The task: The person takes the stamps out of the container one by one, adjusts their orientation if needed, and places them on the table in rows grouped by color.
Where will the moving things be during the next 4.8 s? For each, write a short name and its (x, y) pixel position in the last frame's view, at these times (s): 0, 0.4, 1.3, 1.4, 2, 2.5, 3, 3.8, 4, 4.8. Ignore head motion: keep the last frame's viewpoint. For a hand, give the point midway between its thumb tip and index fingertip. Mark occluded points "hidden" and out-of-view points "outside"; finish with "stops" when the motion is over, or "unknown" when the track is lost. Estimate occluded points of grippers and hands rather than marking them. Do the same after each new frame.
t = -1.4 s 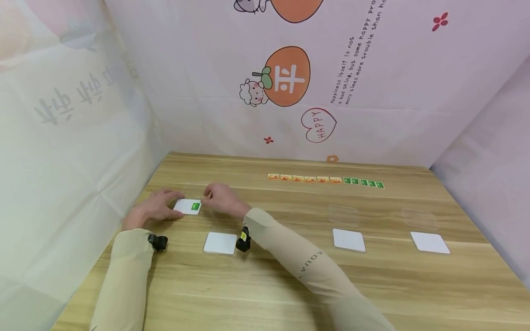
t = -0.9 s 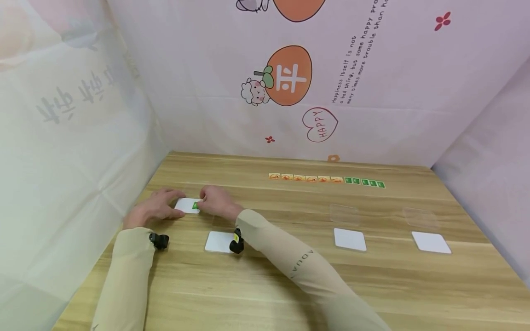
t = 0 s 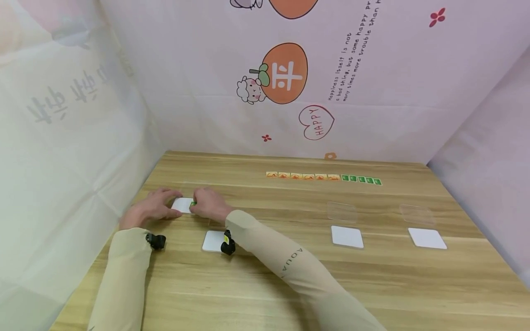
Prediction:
green postage stamp: (193, 204) (193, 204) (193, 204) (192, 204) (193, 203) (193, 202) (200, 201) (218, 200) (220, 200) (239, 197)
right hand: (199, 208) (199, 208) (199, 207) (199, 207) (199, 206) (200, 204) (207, 202) (223, 199) (225, 199) (243, 195)

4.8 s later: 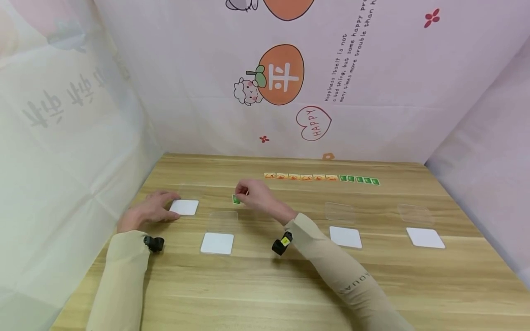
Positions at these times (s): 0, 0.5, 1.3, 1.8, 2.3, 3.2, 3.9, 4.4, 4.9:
green postage stamp: (237, 199) (252, 194) (271, 191) (285, 187) (294, 188) (313, 185) (330, 187) (342, 184) (352, 182)
right hand: (241, 197) (257, 191) (277, 187) (289, 184) (299, 184) (319, 181) (335, 183) (347, 181) (358, 179)

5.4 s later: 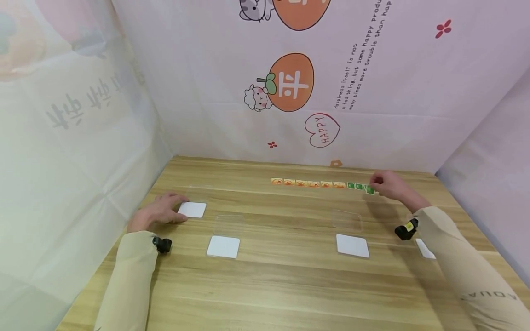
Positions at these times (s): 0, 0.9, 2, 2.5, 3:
green postage stamp: (370, 190) (385, 189) (394, 191) (393, 191) hidden
right hand: (375, 186) (390, 184) (401, 186) (400, 188) unknown

